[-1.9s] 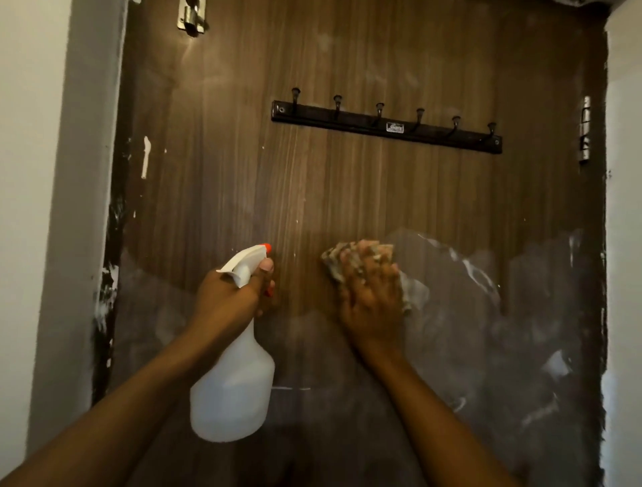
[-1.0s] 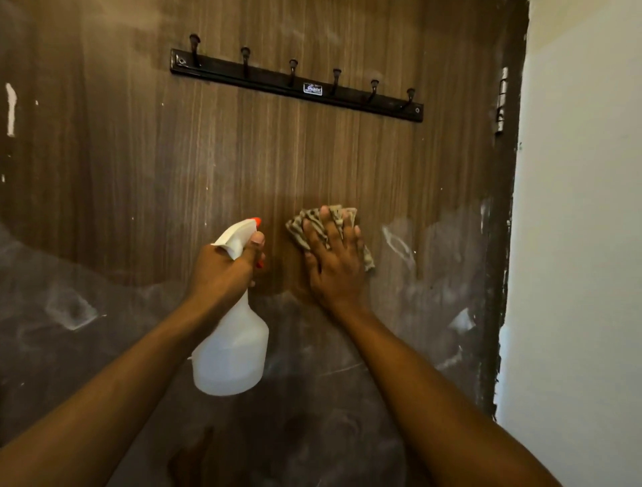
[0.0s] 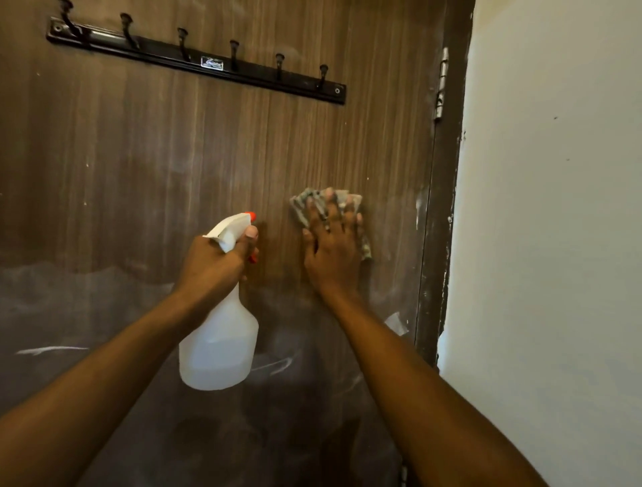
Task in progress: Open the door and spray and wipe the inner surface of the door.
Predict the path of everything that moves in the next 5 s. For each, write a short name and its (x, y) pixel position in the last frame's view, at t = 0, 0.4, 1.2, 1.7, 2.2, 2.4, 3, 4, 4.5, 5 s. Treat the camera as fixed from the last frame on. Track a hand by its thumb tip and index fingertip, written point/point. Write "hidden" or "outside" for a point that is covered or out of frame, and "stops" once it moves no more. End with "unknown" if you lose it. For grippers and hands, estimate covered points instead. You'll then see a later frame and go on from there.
white spray bottle with red nozzle: (223, 311) (264, 325) (294, 401) (266, 434) (218, 479) outside (72, 481) outside outside outside
striped cleaning cloth: (329, 213) (422, 196) (378, 309) (353, 328) (301, 322) (354, 319) (287, 297) (204, 310) (132, 319) (55, 331)
left hand: (248, 225)/(243, 223) (294, 237)/(281, 235) (321, 306)/(301, 299) (291, 336)/(274, 323) (250, 374)/(237, 357) (209, 376)/(196, 360) (114, 366)/(112, 348) outside outside outside
right hand: (310, 228)/(316, 199) (402, 201)/(417, 180) (364, 330)/(368, 299) (338, 349)/(340, 316) (285, 345)/(282, 313) (333, 332)/(341, 304) (262, 308)/(274, 280) (179, 326)/(193, 296) (112, 340)/(102, 308) (40, 359)/(20, 325)

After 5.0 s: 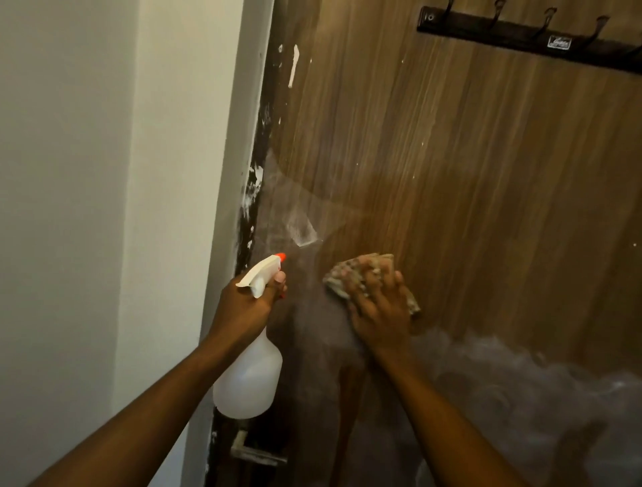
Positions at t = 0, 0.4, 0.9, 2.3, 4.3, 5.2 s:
white spray bottle with red nozzle: (254, 347) (215, 339) (189, 338) (193, 389) (377, 464) (438, 483)
striped cleaning cloth: (367, 277) (301, 244) (274, 208) (297, 317) (482, 324) (572, 396)
left hand: (278, 271)/(266, 268) (235, 270)/(230, 265) (214, 266)/(213, 263) (227, 311)/(223, 308) (398, 387)/(395, 373) (484, 415)/(453, 393)
right hand: (351, 295)/(349, 267) (280, 262)/(277, 234) (253, 227)/(250, 196) (287, 333)/(282, 310) (462, 334)/(478, 310) (543, 398)/(571, 389)

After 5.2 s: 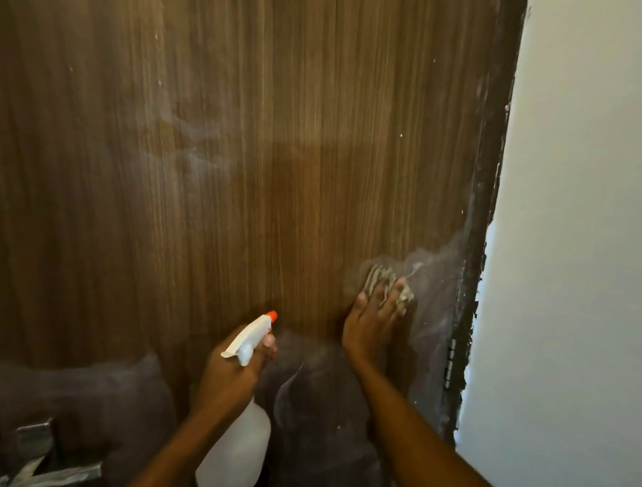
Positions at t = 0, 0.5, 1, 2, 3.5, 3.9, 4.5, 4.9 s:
white spray bottle with red nozzle: (243, 412) (310, 397) (363, 384) (415, 461) outside outside outside outside
striped cleaning cloth: (387, 287) (405, 263) (435, 266) (437, 317) (346, 338) (307, 363) (232, 343) (175, 374)
left hand: (280, 326)/(266, 318) (310, 330)/(312, 320) (367, 319)/(349, 308) (413, 382)/(402, 374) (254, 426)/(229, 407) (183, 430)/(165, 415) (96, 440)/(87, 432) (22, 459)/(28, 442)
right hand: (365, 297)/(387, 282) (385, 273)/(403, 251) (416, 277)/(434, 253) (424, 337)/(428, 309) (329, 349)/(332, 323) (296, 384)/(288, 359) (214, 358)/(211, 328) (162, 396)/(141, 375)

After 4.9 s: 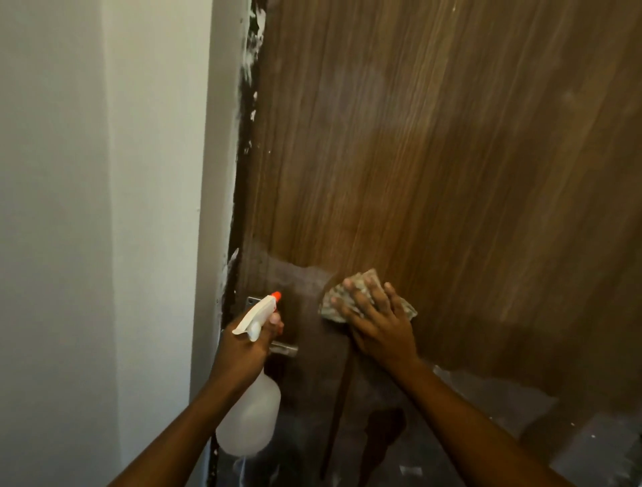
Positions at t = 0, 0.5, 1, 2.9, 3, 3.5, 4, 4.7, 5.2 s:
white spray bottle with red nozzle: (256, 385) (194, 381) (176, 394) (175, 394) (173, 400) (168, 406) (165, 406) (163, 410) (166, 422)
striped cleaning cloth: (363, 299) (304, 276) (283, 269) (260, 294) (264, 297) (266, 320) (259, 327) (264, 337) (253, 338)
left hand: (274, 315)/(266, 307) (216, 308)/(217, 305) (197, 319)/(196, 312) (215, 309)/(212, 312) (212, 317)/(208, 320) (202, 322)/(201, 321) (201, 320)/(198, 322) (200, 322)/(199, 332) (200, 337)/(197, 336)
right hand: (348, 314)/(338, 289) (297, 297)/(276, 273) (285, 286)/(258, 274) (252, 319)/(242, 295) (261, 317)/(252, 296) (253, 350)/(246, 327) (245, 346)/(243, 320) (248, 349)/(246, 331) (221, 358)/(223, 334)

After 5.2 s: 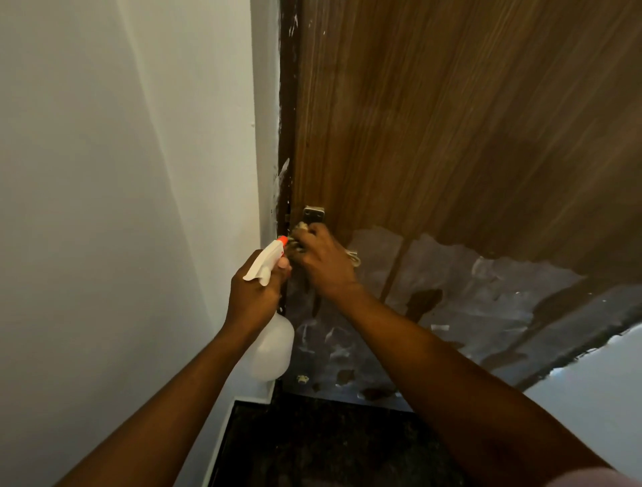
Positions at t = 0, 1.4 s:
white spray bottle with red nozzle: (273, 321) (277, 349)
left hand: (285, 257)/(274, 252) (291, 287)/(282, 282)
right hand: (293, 265)/(289, 244) (321, 276)/(312, 260)

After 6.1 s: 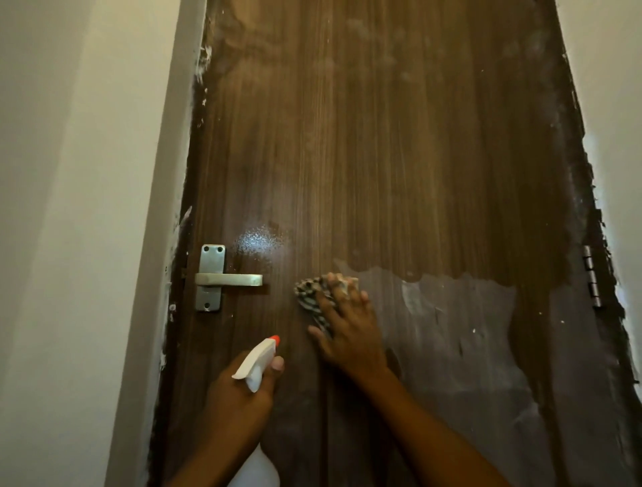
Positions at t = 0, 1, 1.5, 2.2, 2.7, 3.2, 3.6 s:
white spray bottle with red nozzle: (255, 442) (329, 405) (354, 389) (406, 399) (446, 411) (510, 389) (523, 391)
striped cleaning cloth: (325, 297) (383, 302) (418, 291) (499, 292) (525, 296) (565, 277) (573, 275)
left hand: (278, 356)/(275, 341) (357, 317)/(343, 322) (370, 315)/(363, 308) (425, 335)/(410, 339) (459, 333)/(442, 324) (532, 310)/(505, 300) (549, 308)/(519, 302)
right hand: (310, 325)/(321, 284) (365, 329)/(388, 287) (409, 323)/(416, 295) (496, 320)/(513, 287) (527, 323)/(532, 290) (555, 300)/(577, 266) (576, 299)/(581, 270)

